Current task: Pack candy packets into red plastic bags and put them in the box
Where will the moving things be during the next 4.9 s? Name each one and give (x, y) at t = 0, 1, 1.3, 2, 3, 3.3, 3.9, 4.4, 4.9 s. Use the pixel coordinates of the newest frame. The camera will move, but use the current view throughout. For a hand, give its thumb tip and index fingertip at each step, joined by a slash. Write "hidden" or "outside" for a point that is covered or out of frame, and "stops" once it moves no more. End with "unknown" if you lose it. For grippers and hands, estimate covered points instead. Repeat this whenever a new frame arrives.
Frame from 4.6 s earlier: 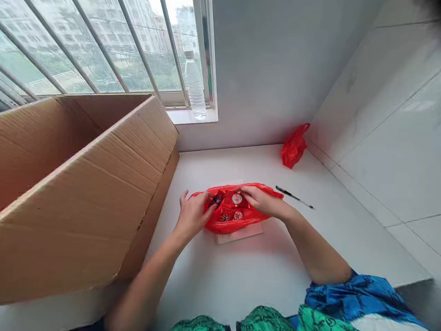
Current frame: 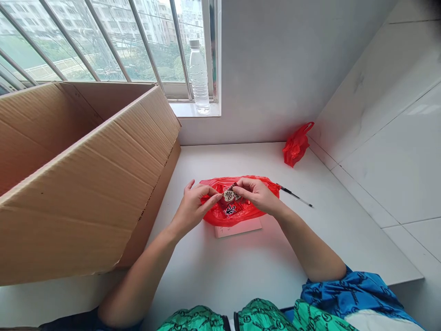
red candy packet with black lettering: (230, 210) (230, 210) (230, 210) (230, 210) (230, 211) (225, 202) (225, 192) (229, 192) hidden
left hand: (221, 196)/(218, 202) (228, 213)/(221, 211) (224, 199)/(218, 204) (223, 195)/(221, 207) (224, 214)/(222, 210) (220, 196)/(220, 193) (223, 193)/(217, 201) (217, 193)/(218, 189) (199, 203)/(190, 206)
right hand: (235, 188)/(235, 195) (236, 190)/(237, 197) (235, 190)/(230, 193) (231, 193)/(229, 201) (234, 213)/(231, 208) (233, 208)/(234, 208) (229, 200)/(228, 202) (238, 199)/(238, 198) (277, 181)/(280, 182)

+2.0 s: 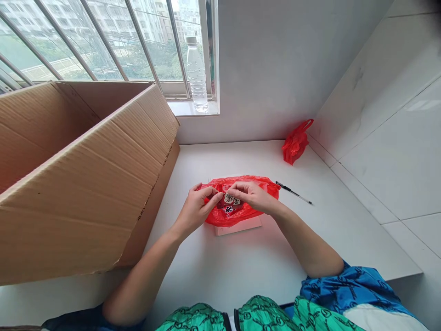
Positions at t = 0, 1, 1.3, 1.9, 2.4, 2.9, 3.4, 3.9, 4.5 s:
red plastic bag with candy packets: (238, 202) (238, 202) (237, 203) (237, 203) (236, 202) (236, 199) (247, 193) (234, 183) (234, 190)
red candy packet with black lettering: (229, 210) (230, 209) (225, 200) (224, 190) (228, 190) hidden hidden hidden hidden
left hand: (222, 194)/(220, 205) (223, 213)/(221, 209) (220, 195)/(219, 192) (222, 192)/(216, 200) (216, 191)/(217, 187) (198, 201)/(189, 205) (176, 135)/(178, 132) (160, 140)/(188, 128) (232, 175)/(233, 180)
right hand: (230, 191)/(228, 199) (234, 211)/(231, 207) (232, 206)/(233, 206) (228, 198)/(227, 201) (237, 197)/(237, 196) (276, 179)/(279, 179) (308, 124)/(291, 131) (265, 142)/(271, 117) (217, 179)/(223, 146)

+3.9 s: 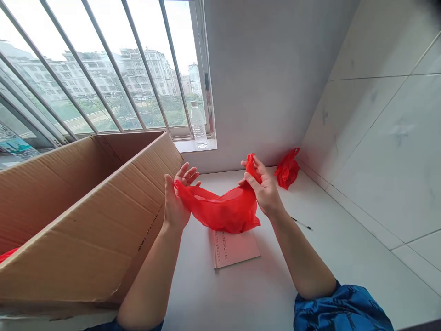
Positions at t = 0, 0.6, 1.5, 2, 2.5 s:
red plastic bag with candy packets: (224, 209) (227, 215) (222, 226) (224, 227) (230, 243)
left hand: (169, 178)/(190, 166) (226, 202)/(227, 206) (212, 195)/(221, 197) (189, 209)/(190, 203) (228, 234)/(227, 215)
right hand: (247, 174)/(252, 155) (212, 206)/(217, 178) (226, 206)/(225, 206) (266, 235)/(261, 224) (227, 241)/(225, 215)

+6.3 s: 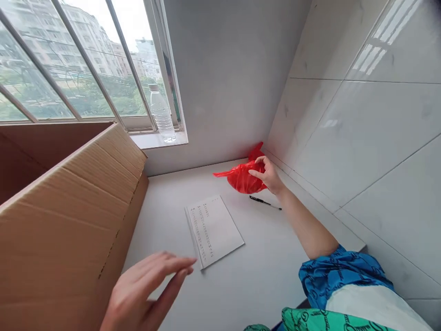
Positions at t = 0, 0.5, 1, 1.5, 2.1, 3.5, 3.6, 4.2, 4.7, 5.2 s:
red plastic bag with small candies: (244, 178) (226, 225) (214, 218) (218, 220) (224, 215) (230, 215) (225, 220) (216, 221) stops
left hand: (190, 265)/(199, 255) (216, 224)/(220, 221) (192, 215)/(193, 211) (203, 217)/(206, 216) (203, 218)/(207, 211) (216, 242)/(217, 247) (213, 238)/(207, 252) (197, 233)/(193, 226) (204, 238)/(208, 220) (206, 239)/(208, 226)
right hand: (252, 171)/(256, 165) (232, 219)/(230, 217) (244, 208)/(245, 210) (235, 210)/(236, 211) (264, 216)/(269, 207) (228, 214)/(225, 214) (229, 218)/(226, 214) (231, 229)/(225, 207) (228, 220)/(223, 212) (228, 210)/(227, 215)

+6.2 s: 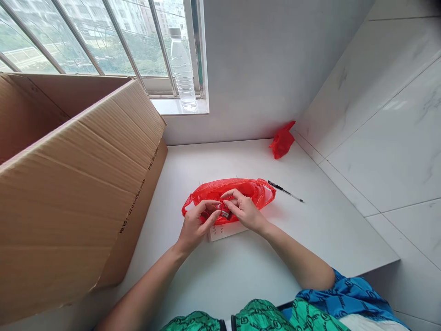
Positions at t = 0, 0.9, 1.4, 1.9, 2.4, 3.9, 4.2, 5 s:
small dark wrapped candy: (225, 212) (220, 208) (219, 208) (221, 205) (221, 203) (229, 205) hidden hidden
small red and white wrapped candy: hidden hidden hidden hidden hidden (219, 207) (217, 208) (217, 216)
left hand: (217, 211)/(220, 205) (215, 211)/(217, 208) (214, 208)/(216, 208) (214, 208)/(212, 216) (212, 208)/(211, 216) (217, 213)/(218, 203) (211, 207)/(215, 211) (211, 208)/(212, 218)
right hand: (225, 202)/(222, 201) (224, 205)/(224, 207) (225, 204)/(226, 207) (228, 201)/(230, 205) (229, 201)/(230, 206) (240, 197)/(232, 191) (224, 213)/(221, 202) (222, 219)/(218, 208)

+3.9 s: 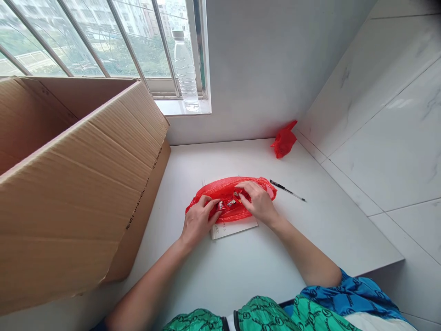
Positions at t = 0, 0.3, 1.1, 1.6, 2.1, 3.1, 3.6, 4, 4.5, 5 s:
small red wrapped candy: hidden hidden hidden hidden (234, 194) (234, 194) (234, 194) (233, 195) (222, 207) (220, 204)
left hand: (220, 210)/(221, 201) (214, 204)/(217, 208) (214, 205)/(215, 215) (217, 207)/(215, 215) (213, 204)/(209, 214) (220, 212)/(218, 191) (219, 212)/(217, 192) (217, 206)/(218, 197) (226, 213)/(222, 206) (217, 206)/(214, 201)
right hand: (242, 194)/(235, 189) (226, 210)/(224, 199) (224, 216)/(220, 205) (229, 204)/(231, 209) (245, 190)/(239, 192) (237, 195)/(239, 180) (242, 192)/(238, 184) (233, 202)/(230, 193) (225, 217)/(223, 209) (226, 205)/(225, 206)

